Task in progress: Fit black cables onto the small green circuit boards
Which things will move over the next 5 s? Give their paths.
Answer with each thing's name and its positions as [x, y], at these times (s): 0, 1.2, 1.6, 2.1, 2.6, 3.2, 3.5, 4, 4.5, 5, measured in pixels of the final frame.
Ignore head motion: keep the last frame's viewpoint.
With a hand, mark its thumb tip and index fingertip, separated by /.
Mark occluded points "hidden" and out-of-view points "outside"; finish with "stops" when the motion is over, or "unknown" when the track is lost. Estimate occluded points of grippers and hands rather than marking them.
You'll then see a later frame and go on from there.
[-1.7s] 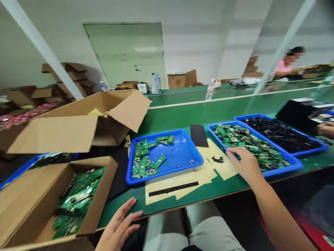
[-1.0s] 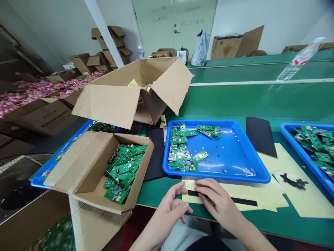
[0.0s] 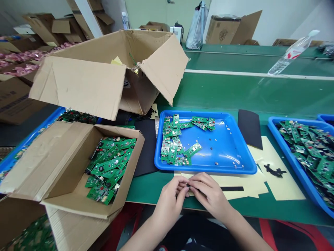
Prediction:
black adhesive strip: [219, 188] [230, 188] [234, 187] hidden hidden outside outside [330, 90] [330, 103] [315, 107]
small green circuit board: [193, 150] [193, 150] [193, 150] [193, 150] [193, 149] [227, 149] [307, 139] [262, 115] [258, 118] [255, 119]
left hand: [187, 188]/[190, 186] [180, 189]/[183, 182] [212, 207]/[208, 178] [215, 203]/[207, 180] [188, 158]/[188, 153] [222, 145]/[221, 146] [328, 122]/[295, 121] [291, 96]/[297, 99] [268, 107]/[289, 112] [269, 105]/[279, 114]
right hand: [193, 188]/[186, 187] [248, 177]/[243, 178] [251, 178]/[246, 176] unknown

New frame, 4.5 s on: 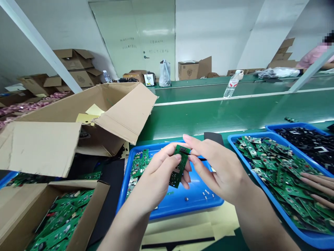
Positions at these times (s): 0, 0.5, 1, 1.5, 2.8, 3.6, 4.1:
small green circuit board: [179, 166] [179, 165] [180, 163] [180, 155] [182, 153] stops
left hand: [183, 156]/[194, 160] [183, 153]/[192, 161] [184, 150]/[187, 165] [181, 148]/[188, 141] [182, 145]/[186, 160] [182, 142]/[189, 152] [184, 142]/[185, 158]
right hand: [195, 159]/[181, 138] [193, 157]/[178, 137] [195, 155]/[180, 137] [190, 153]/[185, 161] [191, 148]/[188, 153] [192, 148]/[187, 153] [192, 145]/[189, 152]

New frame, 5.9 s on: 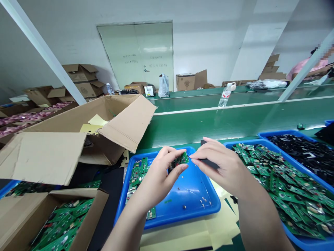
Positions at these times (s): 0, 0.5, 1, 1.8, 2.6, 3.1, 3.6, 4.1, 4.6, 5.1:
black adhesive strip: [210, 165] [207, 167] [193, 192] [214, 209] [221, 213] [195, 177] [209, 164] [209, 161] [193, 159] [198, 164]
small green circuit board: [180, 160] [169, 148] [172, 158] [178, 164] [181, 167] [188, 168] [185, 170] [183, 167] [185, 166] [185, 160]
left hand: [186, 163]/[189, 151] [175, 152]/[176, 140] [176, 161]/[180, 142] [185, 175]/[186, 152] [189, 179]/[192, 157] [192, 180]/[198, 158] [179, 161]/[191, 148] [181, 156]/[193, 151] [186, 160]/[191, 176] [184, 163]/[194, 160]
right hand: [195, 160]/[191, 164] [197, 169]/[187, 162] [214, 159]/[206, 151] [186, 176]/[179, 149] [188, 177]/[180, 149] [195, 170]/[194, 144] [196, 160]/[190, 165] [198, 154]/[194, 161] [198, 154]/[191, 160] [201, 155]/[194, 139]

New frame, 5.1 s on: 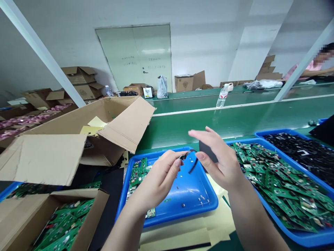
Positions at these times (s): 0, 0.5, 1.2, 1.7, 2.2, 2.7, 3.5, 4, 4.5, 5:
black adhesive strip: [194, 162] [198, 161] [204, 182] [204, 190] [206, 189] [206, 185] [195, 166] [192, 164] [196, 153] [194, 156]
small green circuit board: [182, 159] [177, 157] [176, 160] [179, 160] [180, 161] [181, 160] [178, 164] [177, 165] [184, 160] [180, 159]
left hand: [181, 162]/[191, 159] [180, 161]/[184, 148] [180, 163]/[185, 154] [179, 162]/[183, 156] [185, 168]/[185, 149] [185, 165]/[192, 150] [183, 159]/[193, 152] [182, 160]/[190, 155] [174, 155]/[177, 145] [166, 154]/[167, 146]
right hand: [196, 154]/[189, 139] [191, 158]/[187, 161] [207, 153]/[198, 148] [187, 166]/[179, 157] [186, 164]/[183, 163] [186, 161]/[186, 166] [188, 156]/[187, 167] [187, 157]/[189, 167] [192, 160]/[194, 155] [188, 165]/[192, 155]

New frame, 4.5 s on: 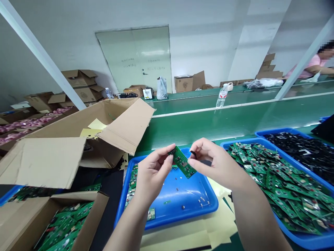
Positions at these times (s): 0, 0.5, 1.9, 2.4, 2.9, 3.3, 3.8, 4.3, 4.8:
black adhesive strip: [194, 155] [192, 158] [306, 186] [247, 166] [188, 156] [180, 154] [177, 170] [174, 186] [171, 188]
small green circuit board: [183, 162] [178, 161] [293, 188] hidden hidden hidden hidden hidden hidden
small green circuit board: hidden hidden hidden hidden [147, 165] [146, 160] [153, 151] [155, 155] [158, 159]
left hand: [172, 157]/[175, 146] [164, 156]/[165, 148] unknown
right hand: [191, 162]/[193, 157] [186, 168]/[190, 156] [300, 184]/[308, 183] [244, 168]/[241, 164] [181, 157]/[177, 151] [179, 156]/[173, 146] [176, 162]/[169, 153] [174, 163]/[166, 157] [184, 158]/[172, 159]

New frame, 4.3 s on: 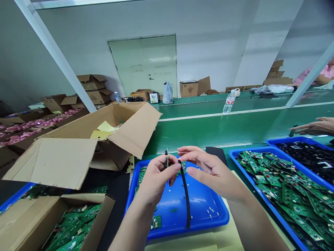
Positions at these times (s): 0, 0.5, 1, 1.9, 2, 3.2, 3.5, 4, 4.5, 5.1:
black adhesive strip: [187, 194] [184, 196] [185, 191] [200, 190] [202, 191] [208, 191] [209, 192] [207, 191] [209, 184] [203, 164]
small green circuit board: [167, 160] [171, 164] [166, 162] [177, 173] [178, 173] [177, 177] [178, 177] [178, 176] [179, 177] [180, 178]
left hand: [183, 164]/[178, 166] [186, 168]/[180, 172] [183, 166]/[176, 170] [187, 165]/[184, 173] [188, 167]/[183, 173] [181, 167]/[191, 164] [182, 164]/[191, 163] [183, 163]/[191, 164] [184, 163]/[188, 169] [186, 166]/[183, 178]
right hand: [187, 169]/[179, 163] [196, 164]/[184, 165] [194, 162]/[187, 158] [191, 171]/[191, 178] [192, 171]/[192, 180] [192, 170]/[193, 179] [192, 169]/[193, 178] [192, 168]/[193, 177] [195, 163]/[195, 171] [192, 160]/[184, 158]

